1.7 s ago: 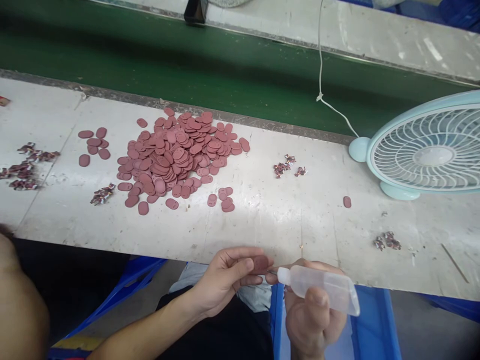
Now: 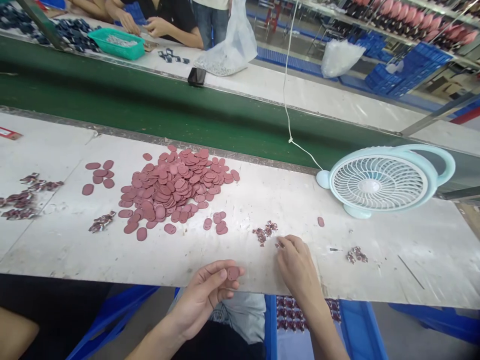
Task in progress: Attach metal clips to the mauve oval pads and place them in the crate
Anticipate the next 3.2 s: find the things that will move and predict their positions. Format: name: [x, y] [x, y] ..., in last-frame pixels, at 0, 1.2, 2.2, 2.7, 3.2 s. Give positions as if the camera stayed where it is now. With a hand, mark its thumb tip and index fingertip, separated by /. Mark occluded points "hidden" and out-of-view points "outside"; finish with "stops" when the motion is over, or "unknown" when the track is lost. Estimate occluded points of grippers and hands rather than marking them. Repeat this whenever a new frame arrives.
mauve oval pad: [233, 273] [246, 278] [297, 295] [353, 348] hidden
small metal clip: [278, 244] [252, 273] [306, 296] [347, 338] hidden
left hand: [229, 270]/[235, 266] [241, 279]/[241, 287] [230, 269]/[233, 271] [220, 263]/[218, 261] [219, 262]/[218, 260]
right hand: [282, 248]/[276, 237] [252, 280]/[249, 274] [310, 302]/[307, 293] [347, 336]/[349, 335] unknown

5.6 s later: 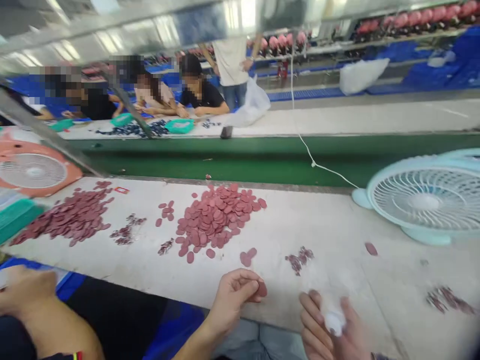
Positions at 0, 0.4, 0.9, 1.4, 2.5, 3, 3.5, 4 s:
translucent glue bottle: hidden [316, 307] [308, 303] [357, 291] hidden hidden [361, 283] [361, 283]
bunch of metal clips: [299, 260] [299, 260] [299, 260] [299, 260] [299, 260] [299, 260] [298, 260] [294, 272]
mauve oval pad: [260, 290] [268, 302] [266, 298] [264, 293] [242, 272] [234, 276] [236, 281] [237, 279]
small metal clip: [209, 177] [209, 177] [209, 177] [209, 177] [249, 174] [285, 222] [295, 234] [295, 234]
left hand: [256, 280]/[260, 279] [271, 300]/[270, 300] [284, 321]/[295, 333] [256, 279]/[266, 277] [236, 282]/[241, 274] [233, 277]/[238, 271] [233, 276]/[236, 269] [233, 275]/[235, 269]

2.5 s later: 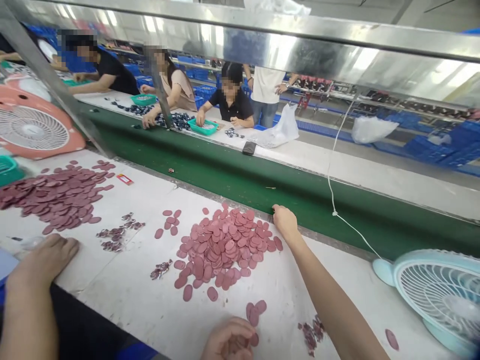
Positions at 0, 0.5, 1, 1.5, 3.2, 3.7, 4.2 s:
bunch of metal clips: [312, 334] [312, 334] [310, 330] [304, 344] stops
mauve oval pad: [253, 340] [242, 341] [244, 348] [246, 345] outside stops
small metal clip: [273, 208] [304, 279] [310, 294] stops
left hand: [246, 356]/[250, 341] [243, 346]/[249, 336] [241, 343]/[245, 332] [242, 341]/[243, 330] outside stops
right hand: [268, 209]/[271, 206] [305, 277]/[304, 273] outside/[302, 344] outside/[327, 351] unknown

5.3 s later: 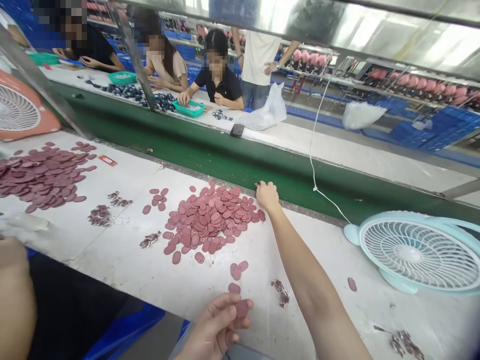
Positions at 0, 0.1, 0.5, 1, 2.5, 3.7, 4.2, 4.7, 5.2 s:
mauve oval pad: [241, 309] [240, 312] [249, 289] [284, 303] [288, 303] outside outside outside outside
small metal clip: [257, 184] [259, 185] [276, 257] [296, 316] [287, 310] outside outside outside outside
mauve oval pad: [234, 288] [234, 288] [234, 288] [234, 288] [234, 288] [234, 294] [232, 299] [229, 304] [231, 330]
left hand: [237, 305]/[239, 300] [238, 307]/[239, 302] [242, 295]/[243, 290] [263, 322]/[260, 314] [267, 332]/[265, 340] [239, 310]/[241, 300] unknown
right hand: [255, 183]/[259, 180] [257, 181]/[260, 178] [269, 260]/[266, 263] [285, 337]/[281, 324] [276, 344]/[273, 322] outside outside outside outside

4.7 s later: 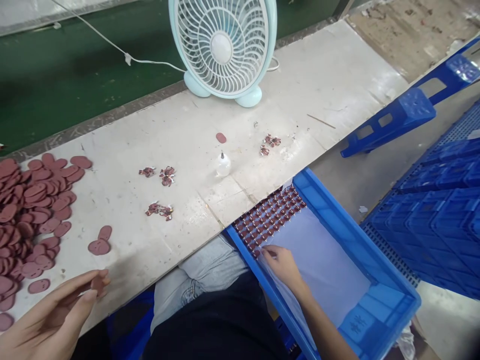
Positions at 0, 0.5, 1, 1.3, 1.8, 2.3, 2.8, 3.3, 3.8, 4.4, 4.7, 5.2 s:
translucent glue bottle: [222, 166] [222, 166] [222, 166] [222, 166] [222, 166] [222, 166] [222, 166] [184, 197] [105, 265] [141, 256] [117, 263] [143, 256]
mauve oval pad: [98, 284] [119, 295] [117, 287] [108, 290] [48, 310] [40, 316] [27, 312] [56, 291] [28, 303] [23, 309] [22, 309] [30, 304]
small metal clip: outside outside outside outside outside [31, 133] hidden hidden hidden hidden hidden hidden
left hand: [100, 288]/[99, 272] [116, 297]/[120, 282] [112, 286]/[114, 274] [101, 289]/[105, 276] [64, 300]/[93, 278] [69, 300]/[93, 280] [50, 300]/[76, 280] [86, 277]/[100, 267] [72, 296]/[96, 265] [66, 298]/[97, 266] [64, 299]/[97, 266] [70, 293]/[100, 264]
right hand: [264, 247]/[261, 251] [248, 267]/[245, 250] [242, 255]/[240, 239] [264, 243]/[262, 238] outside/[14, 114] [79, 135]/[89, 132] [226, 173]/[206, 173] [182, 188]/[166, 193] [43, 284]/[65, 256] [51, 301]/[93, 247] outside/[37, 259] [10, 295]/[48, 262]

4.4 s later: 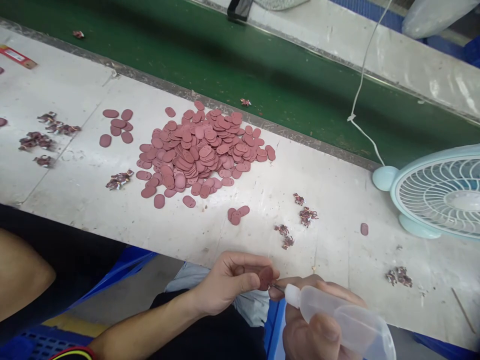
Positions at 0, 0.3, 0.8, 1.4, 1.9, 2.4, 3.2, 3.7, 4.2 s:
translucent glue bottle: [341, 322] [344, 323] [340, 322] [343, 250] stops
mauve oval pad: [265, 277] [265, 277] [267, 276] [256, 260] [240, 260] [245, 257] [254, 255] [253, 256] [258, 258]
small metal clip: [246, 102] [246, 102] [246, 102] [246, 102] [311, 116] [319, 133] [266, 254] [262, 257] [267, 256]
left hand: [261, 278]/[272, 265] [260, 278]/[271, 264] [262, 275]/[273, 263] [250, 262]/[260, 248] [234, 260]/[243, 247] [243, 254]/[249, 244] [249, 258]/[252, 245] [251, 261]/[245, 267] [253, 260]/[251, 269]
right hand: [300, 306]/[298, 262] [332, 307]/[332, 282] [329, 308]/[330, 287] [375, 293]/[352, 272] [300, 119]/[307, 114] [314, 131]/[320, 129] [261, 260]/[260, 254] [259, 263]/[257, 257] [263, 265]/[262, 255]

